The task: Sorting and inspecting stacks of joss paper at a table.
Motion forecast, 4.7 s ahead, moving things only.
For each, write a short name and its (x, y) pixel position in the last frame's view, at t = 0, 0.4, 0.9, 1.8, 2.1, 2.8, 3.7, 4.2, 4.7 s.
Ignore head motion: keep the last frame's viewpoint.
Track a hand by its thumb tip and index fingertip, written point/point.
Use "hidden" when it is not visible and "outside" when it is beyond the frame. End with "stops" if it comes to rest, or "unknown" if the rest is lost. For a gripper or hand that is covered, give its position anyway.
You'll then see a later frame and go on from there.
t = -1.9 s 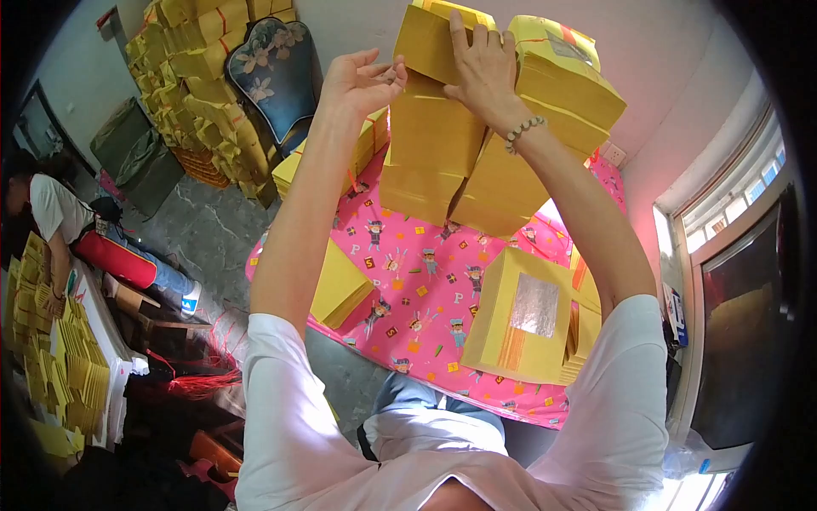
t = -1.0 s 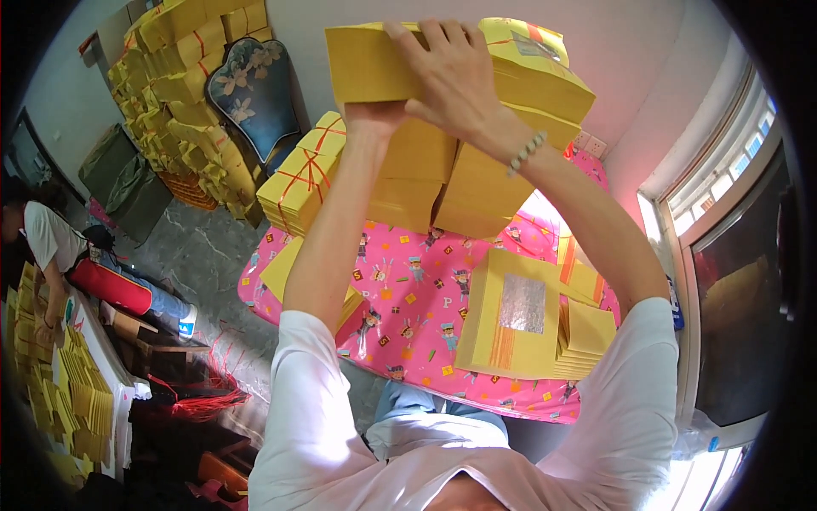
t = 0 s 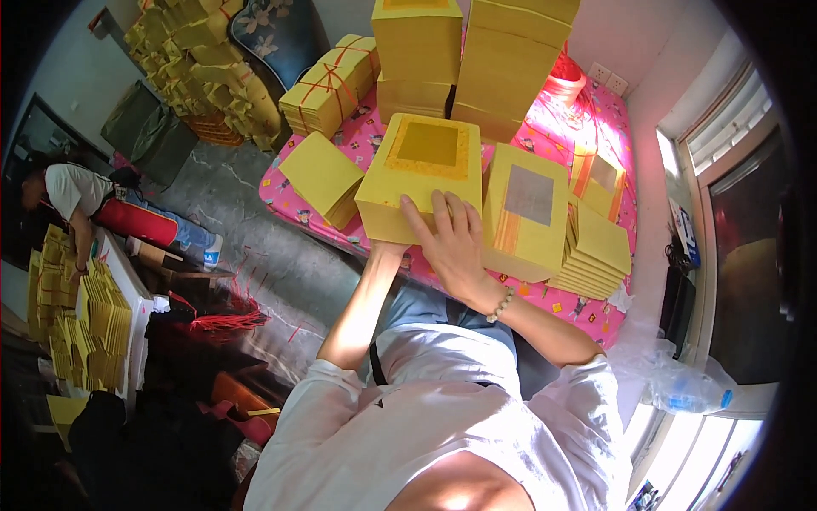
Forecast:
thick stack of gold-foil joss paper: (424, 170) (426, 171) (427, 183) (424, 186) (426, 185) (394, 227) (370, 278) (366, 281) (360, 283)
right hand: (432, 231)/(408, 200) (428, 227)/(410, 197) (421, 250)/(409, 219) (428, 224)/(432, 220) (424, 251)/(432, 236) (390, 322)/(386, 274) (399, 299)/(417, 251) (392, 281)/(406, 234) (398, 355)/(393, 326)

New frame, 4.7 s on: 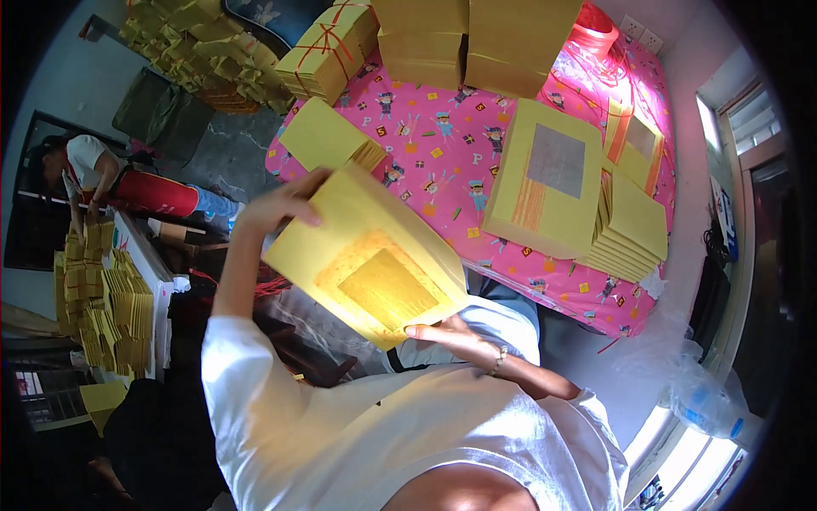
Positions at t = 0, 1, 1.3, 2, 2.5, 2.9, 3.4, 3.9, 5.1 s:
thick stack of gold-foil joss paper: (368, 258) (428, 213) (423, 210) (436, 173) (438, 173) (438, 170) (446, 149) (452, 147) (443, 147)
left hand: (319, 220)/(342, 178) (421, 158)/(422, 116) (370, 245)/(374, 233) (391, 200)/(395, 192) (391, 197)/(397, 190) (391, 197)/(397, 190) (405, 171)/(405, 170) (408, 170)/(406, 169) (311, 112)/(290, 108)
right hand: (408, 333)/(407, 300) (416, 270)/(424, 262) (413, 260)/(413, 255) (440, 293)/(441, 283) (451, 280)/(453, 269) (486, 249)/(486, 237) (473, 199)/(478, 170) (471, 469)/(507, 497) (480, 226)/(480, 193)

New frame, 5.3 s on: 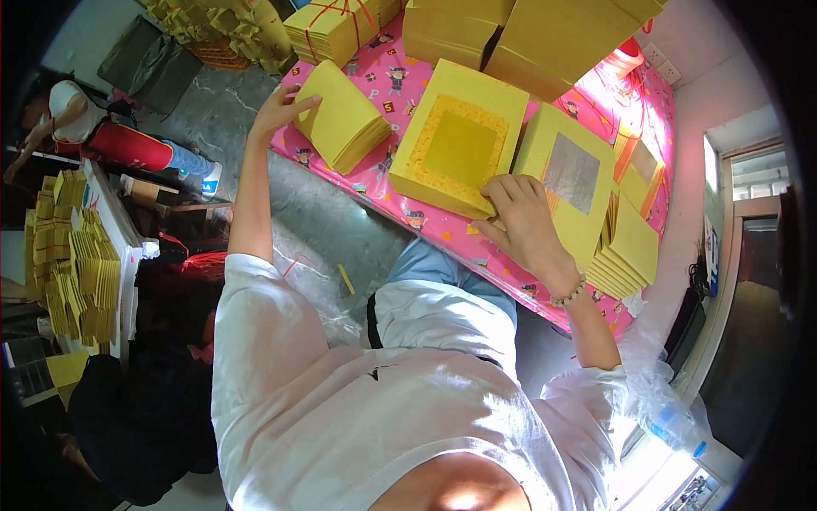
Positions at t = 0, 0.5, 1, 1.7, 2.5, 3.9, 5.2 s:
left hand: (316, 96)/(302, 85) (325, 106)/(321, 102) (333, 96)/(310, 61) (369, 128)/(361, 89) (380, 145)/(366, 88) (428, 176)/(425, 166) (423, 179)/(425, 167)
right hand: (485, 227)/(491, 194) (481, 214)/(491, 192) (483, 212)/(490, 189) (481, 214)/(489, 190) (404, 121)/(398, 102) (483, 181)/(489, 179) (486, 186)/(491, 186)

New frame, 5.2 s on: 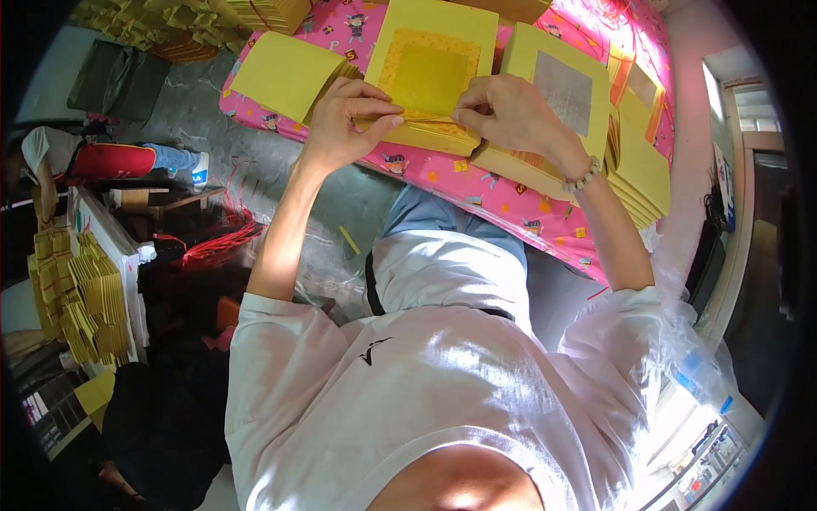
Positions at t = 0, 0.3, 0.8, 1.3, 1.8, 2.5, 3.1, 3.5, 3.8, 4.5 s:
thin batch of gold-foil joss sheets: (431, 64) (430, 60) (432, 61) (433, 57) (432, 45) (457, 38) (530, 90) (535, 103) stops
left hand: (394, 120)/(395, 107) (414, 117)/(398, 105) (415, 116)/(396, 107) (418, 116)/(398, 105) (392, 95)/(383, 96) (407, 61)/(417, 58) (571, 148)/(557, 121) (562, 142)/(553, 129) stops
right hand: (465, 118)/(472, 118) (462, 115)/(470, 110) (477, 134)/(466, 107) (477, 107)/(470, 88) (471, 44)/(461, 50) (500, 74)/(499, 39) (528, 177)/(562, 112) (532, 182)/(565, 118) stops

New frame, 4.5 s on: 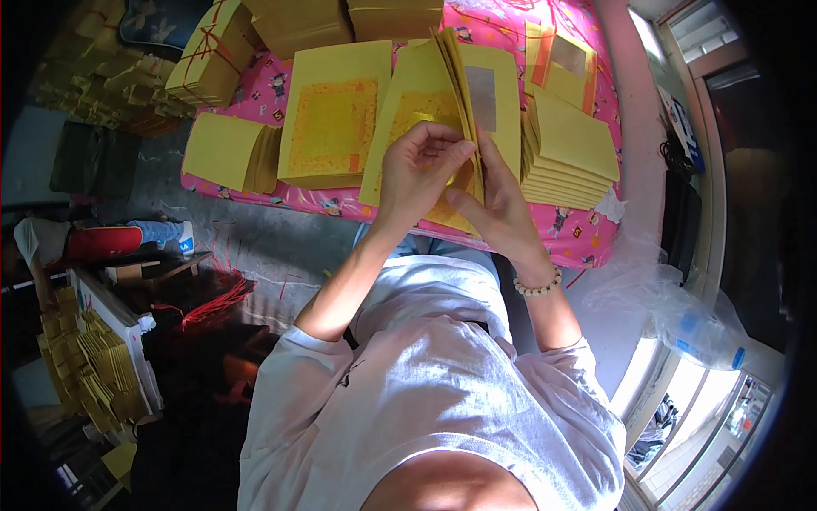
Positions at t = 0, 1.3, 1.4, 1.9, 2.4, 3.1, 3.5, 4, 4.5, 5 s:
thin batch of gold-foil joss sheets: (425, 118) (537, 26) (527, 29) (501, 35) (491, 31) stops
left hand: (470, 147)/(463, 140) (345, 167)/(347, 159) (335, 171)/(336, 163) (329, 169)/(329, 159) (328, 178)/(322, 156) (329, 169)/(329, 159) (328, 164)/(326, 158) (329, 157)/(324, 151) (325, 139)/(308, 114) (337, 156)/(332, 140)
right hand: (451, 197)/(473, 122) (563, 42)/(562, 34) (551, 43)/(549, 34) (545, 50)/(544, 46) (411, 132)/(402, 111) (387, 160)/(390, 150) (383, 152)/(390, 145) (378, 135)/(380, 127) (392, 151)/(386, 127) (393, 162)/(380, 142)

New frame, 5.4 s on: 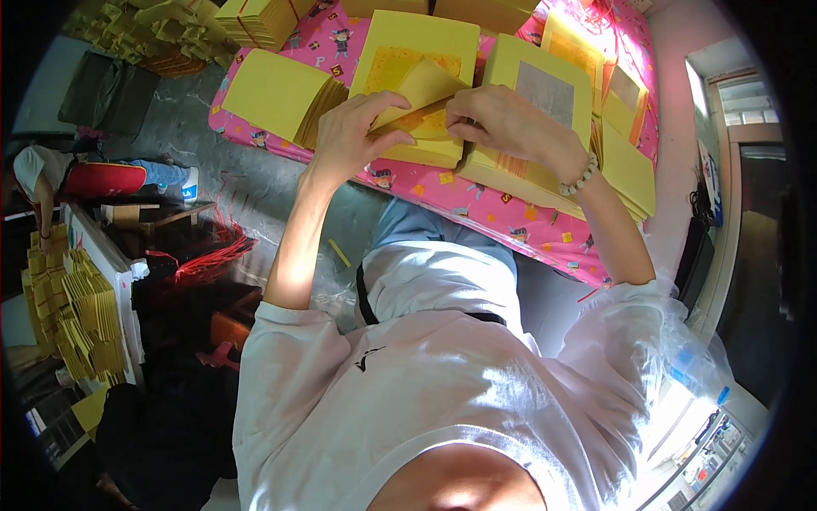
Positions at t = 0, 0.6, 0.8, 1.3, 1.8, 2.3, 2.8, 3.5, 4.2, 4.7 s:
thin batch of gold-foil joss sheets: (417, 73) (417, 72) (418, 73) (418, 73) (419, 72) (419, 74) (420, 72) (414, 71) (415, 65) (424, 44)
left hand: (412, 139)/(402, 106) (410, 136)/(399, 106) (409, 134)/(399, 106) (409, 137)/(400, 108) (399, 133)/(395, 107) (395, 135)/(394, 109) (397, 133)/(395, 107) (396, 118)/(393, 104) (375, 99)/(353, 76) (355, 79)/(353, 69)
right hand: (460, 131)/(466, 124) (466, 135)/(467, 118) (471, 133)/(470, 114) (466, 120)/(464, 109) (466, 117)/(464, 109) (469, 123)/(468, 113) (474, 133)/(473, 114) (458, 108)/(465, 85) (439, 69)/(464, 68) (465, 47)/(468, 36)

